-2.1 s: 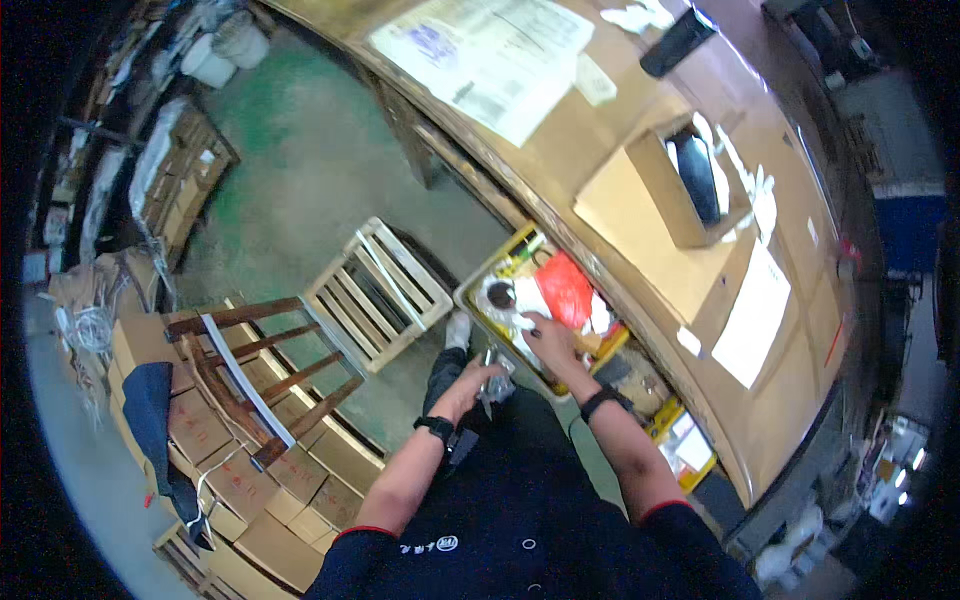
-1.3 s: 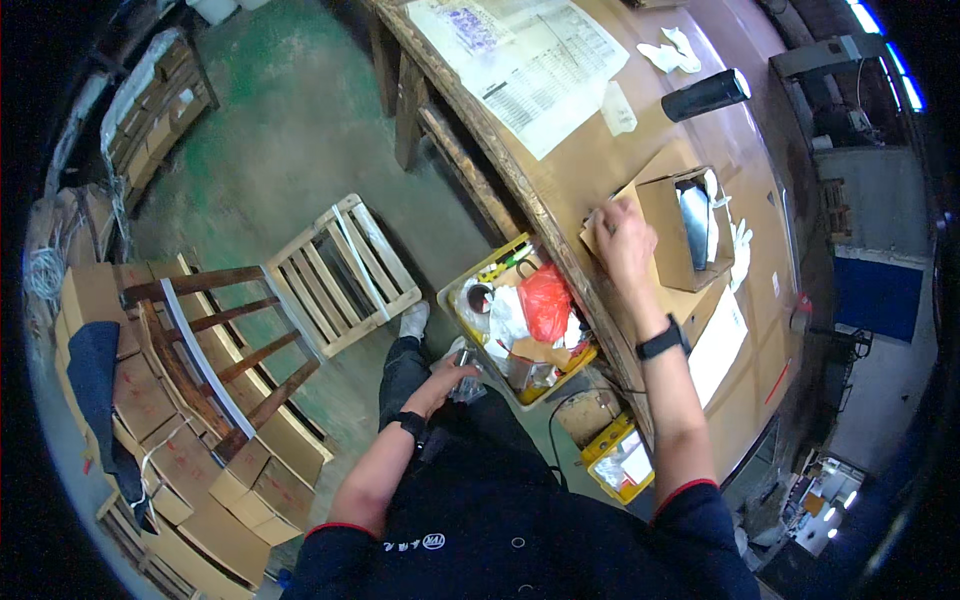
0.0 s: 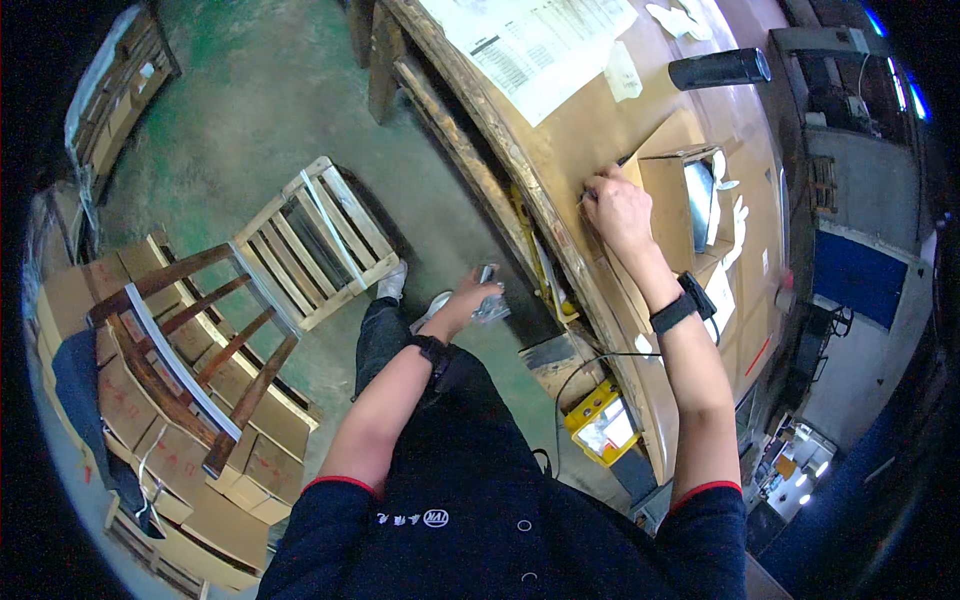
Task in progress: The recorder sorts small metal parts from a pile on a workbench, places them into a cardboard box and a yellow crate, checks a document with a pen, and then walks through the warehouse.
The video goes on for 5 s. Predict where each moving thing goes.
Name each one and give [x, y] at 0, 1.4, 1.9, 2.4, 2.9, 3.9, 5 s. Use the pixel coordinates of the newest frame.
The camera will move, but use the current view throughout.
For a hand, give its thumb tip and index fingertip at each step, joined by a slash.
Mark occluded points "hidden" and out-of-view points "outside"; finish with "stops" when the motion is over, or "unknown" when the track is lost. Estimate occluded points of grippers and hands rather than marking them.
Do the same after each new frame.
shiny metal parts with clear plastic bag: [489, 295] [452, 299] [473, 332] [532, 426] [545, 443] [539, 432] [580, 399]
wooden cabinet door with hasp: [564, 367] [564, 367] [564, 367] [564, 367] [564, 367] [563, 395] [618, 414]
pen: hidden [586, 147] [564, 410] [561, 446] hidden hidden [616, 454]
small dark padlock: hidden hidden [581, 416] hidden hidden [588, 418] [630, 452]
left hand: [499, 289]/[498, 271] [467, 297]/[470, 283] [485, 340]/[487, 333] [536, 434]/[538, 425] [554, 448]/[553, 432] [542, 439]/[542, 430] [584, 408]/[591, 387]
right hand: [593, 196]/[591, 183] [597, 149]/[605, 138] [594, 397]/[588, 394] [583, 443]/[573, 449] [574, 437]/[567, 438] [588, 413]/[585, 412] [633, 442]/[625, 439]

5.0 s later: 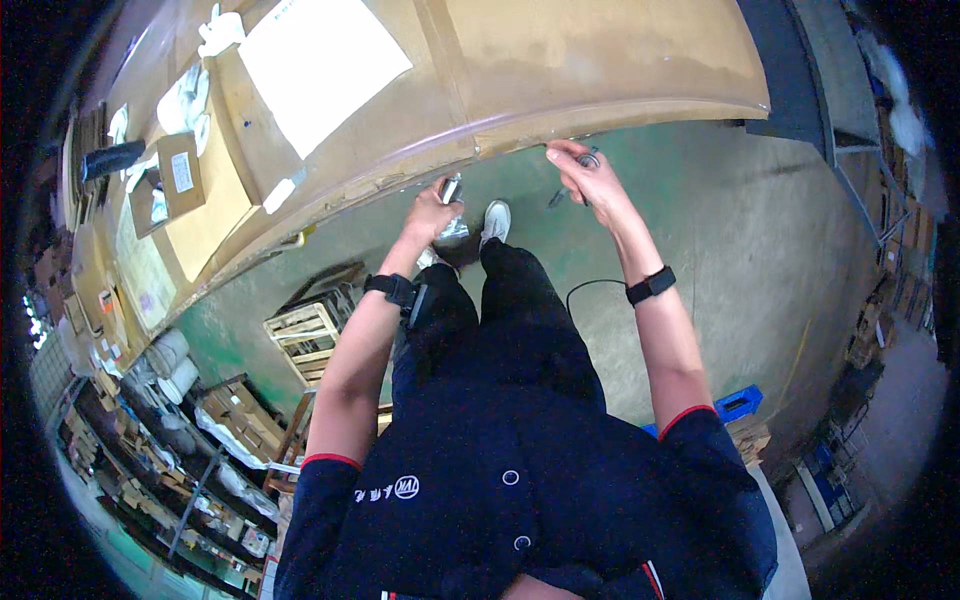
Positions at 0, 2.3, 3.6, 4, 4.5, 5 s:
shiny metal parts with clear plastic bag: [450, 207] [415, 220] [296, 246] [329, 295] [335, 312] [327, 324]
yellow crate with red bag and clutter: [294, 240] [294, 240] [310, 230] [278, 277] [278, 285] [278, 285]
wooden cabinet door with hasp: [502, 153] hidden [467, 195] [479, 187] stops
pen: [561, 193] [525, 194] [508, 216] [415, 273] [383, 282] [263, 212]
small dark padlock: [586, 160] [557, 173] [528, 182] [410, 239] [372, 252] [271, 209]
left hand: [461, 208]/[454, 177] [422, 216]/[425, 194] [289, 245]/[292, 237] [317, 286]/[321, 279] [325, 306]/[328, 297] [321, 319]/[321, 308]
right hand: [554, 152]/[550, 160] [527, 160]/[536, 148] [499, 177]/[499, 170] [391, 249]/[397, 245] [360, 265]/[363, 263] [254, 221]/[252, 206]

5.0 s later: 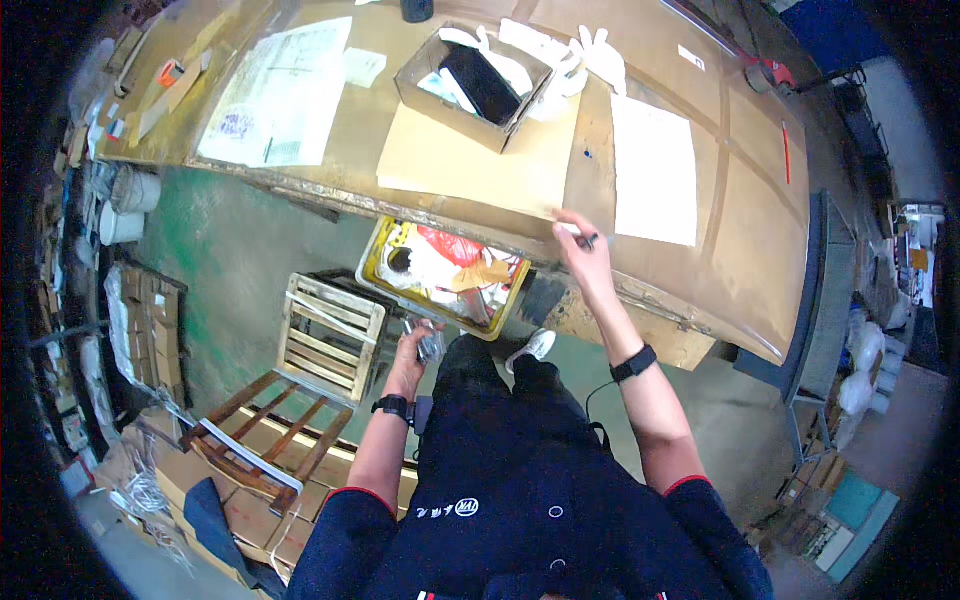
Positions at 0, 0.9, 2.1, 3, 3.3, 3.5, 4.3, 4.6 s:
shiny metal parts with clear plastic bag: [426, 340] [423, 338] [415, 336] [419, 311] [444, 273] [453, 318] [593, 371] [611, 331]
wooden cabinet door with hasp: [630, 325] [630, 325] [630, 325] [630, 325] [630, 325] [612, 330] [665, 330] [667, 319]
pen: [571, 234] hidden [499, 153] [620, 263] [610, 382] [614, 396] [659, 366] [677, 353]
small dark padlock: [586, 242] [550, 222] hidden [612, 293] [637, 369] [632, 378] [688, 356] [695, 334]
black smartphone: [480, 82] [480, 82] [435, 128] [445, 153] stops
left hand: [428, 333]/[428, 322] [426, 330]/[432, 325] [420, 328]/[426, 326] [423, 300]/[432, 300] [451, 265]/[459, 265] [464, 311]/[466, 311] [587, 378]/[594, 365] [605, 335]/[621, 320]
right hand: [557, 230]/[555, 215] [526, 204]/[543, 179] [456, 151]/[455, 142] [605, 249]/[589, 263] [625, 355]/[620, 356] [625, 371]/[628, 370] [680, 350]/[671, 357] [691, 326]/[680, 333]

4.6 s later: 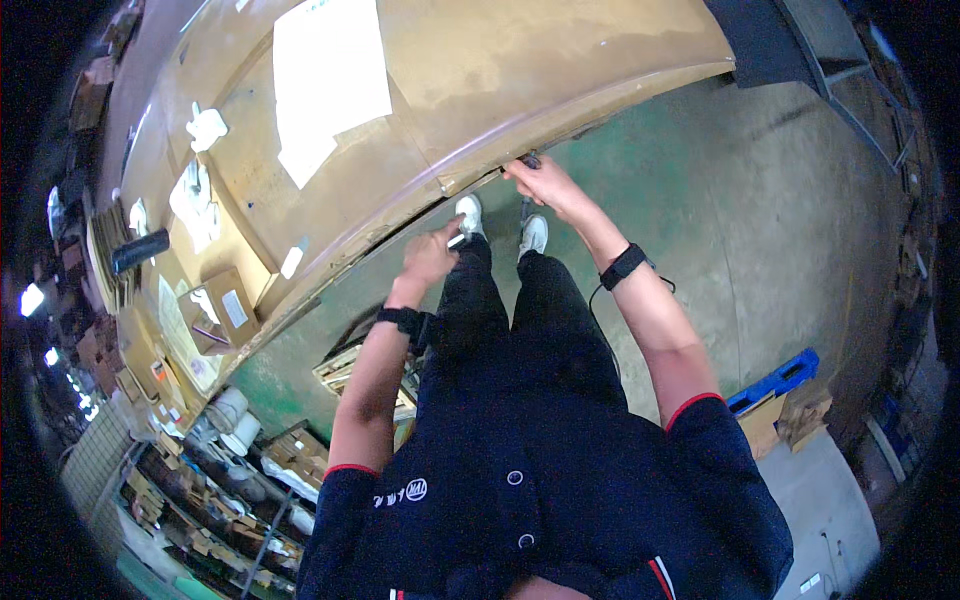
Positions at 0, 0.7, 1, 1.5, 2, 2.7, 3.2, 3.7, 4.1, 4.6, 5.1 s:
shiny metal parts with clear plastic bag: [456, 240] [449, 237] [449, 235] [445, 244] [445, 246] [457, 245] [478, 253] [519, 250] [685, 183] [800, 138] [815, 26]
pen: [525, 204] [475, 244] [466, 235] [470, 242] [469, 246] [477, 254] [547, 227] [639, 193] [718, 168] [806, 127] [808, 12]
small dark padlock: [530, 160] [504, 239] [483, 236] [524, 209] [509, 193] [528, 193] hidden hidden hidden hidden hidden
left hand: [451, 253]/[460, 218] [458, 248]/[463, 236] [457, 247]/[466, 234] [445, 253]/[445, 242] [445, 257]/[446, 244] [452, 264]/[458, 251] [465, 267]/[476, 255] [514, 262]/[525, 241] [702, 199]/[697, 191] [814, 148]/[811, 151] [824, 30]/[822, 35]
right hand: [506, 163]/[510, 179] [505, 212]/[494, 214] [483, 214]/[473, 213] [530, 189]/[525, 184] [520, 162]/[512, 165] [545, 185]/[516, 190] [419, 124]/[413, 96] [462, 130]/[464, 97] [779, 223]/[770, 209] [801, 134]/[783, 132] [812, 18]/[797, 13]

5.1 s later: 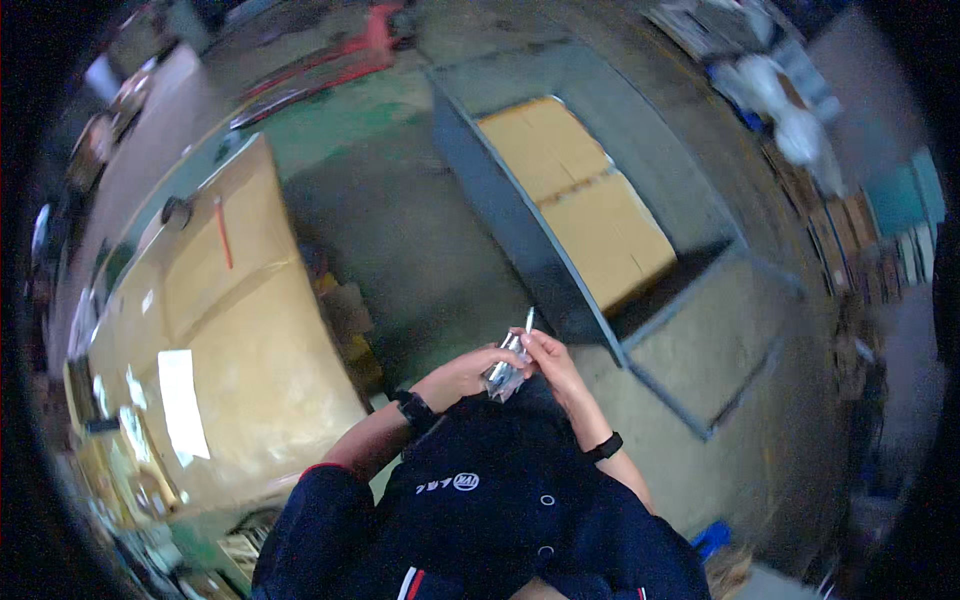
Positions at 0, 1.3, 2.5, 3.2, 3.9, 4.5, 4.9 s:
shiny metal parts with clear plastic bag: [507, 366] [278, 85] [150, 117] [108, 144] [85, 183] [68, 204] [58, 226]
pen: [528, 325] [321, 50] hidden [135, 109] [92, 161] [78, 180] [66, 207]
left hand: [521, 366]/[528, 365] [277, 76]/[280, 80] [148, 114]/[151, 118] [107, 142]/[108, 143] [83, 184]/[84, 185] [67, 204]/[68, 205] [59, 222]/[59, 225]
right hand: [525, 339]/[510, 335] [329, 37]/[328, 45] [177, 78]/[178, 84] [132, 109]/[134, 112] [93, 159]/[92, 161] [78, 180]/[80, 180] [65, 206]/[66, 208]

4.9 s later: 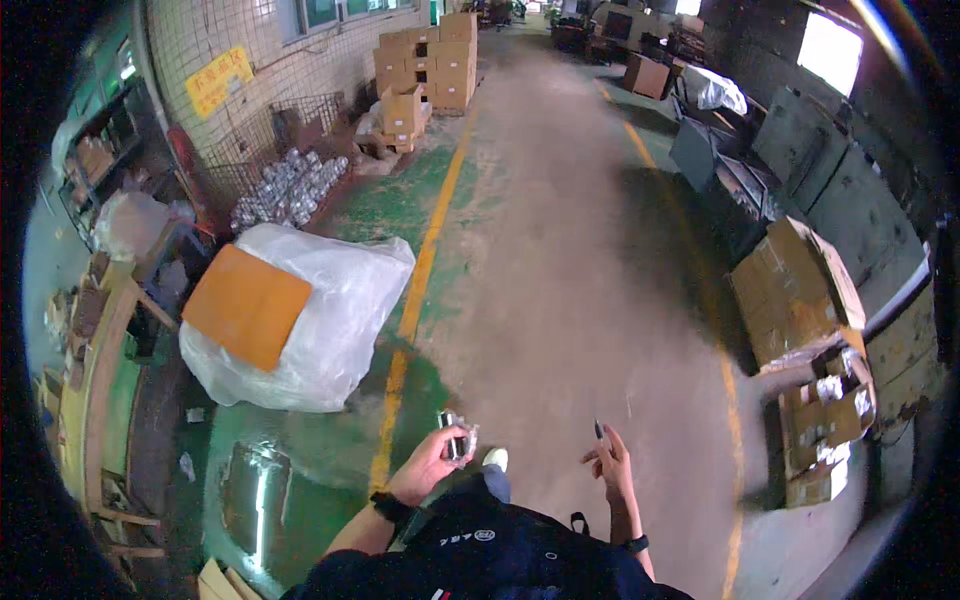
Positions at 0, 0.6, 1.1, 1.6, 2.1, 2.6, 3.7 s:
shiny metal parts with clear plastic bag: [456, 436] [513, 197] [493, 167] [534, 94] [517, 88] [529, 60] [501, 35]
pen: [600, 433] [595, 216] [583, 135] [598, 116] [572, 77] [573, 68] [522, 42]
left hand: [468, 456]/[471, 437] [522, 207]/[517, 196] [497, 163]/[494, 166] [540, 97]/[538, 95] [517, 86]/[517, 88] [530, 58]/[530, 60] [504, 35]/[502, 36]
right hand: [603, 441]/[602, 430] [622, 235]/[619, 234] [586, 137]/[583, 137] [599, 114]/[596, 114] [572, 76]/[569, 76] [572, 67]/[570, 70] [524, 40]/[524, 42]

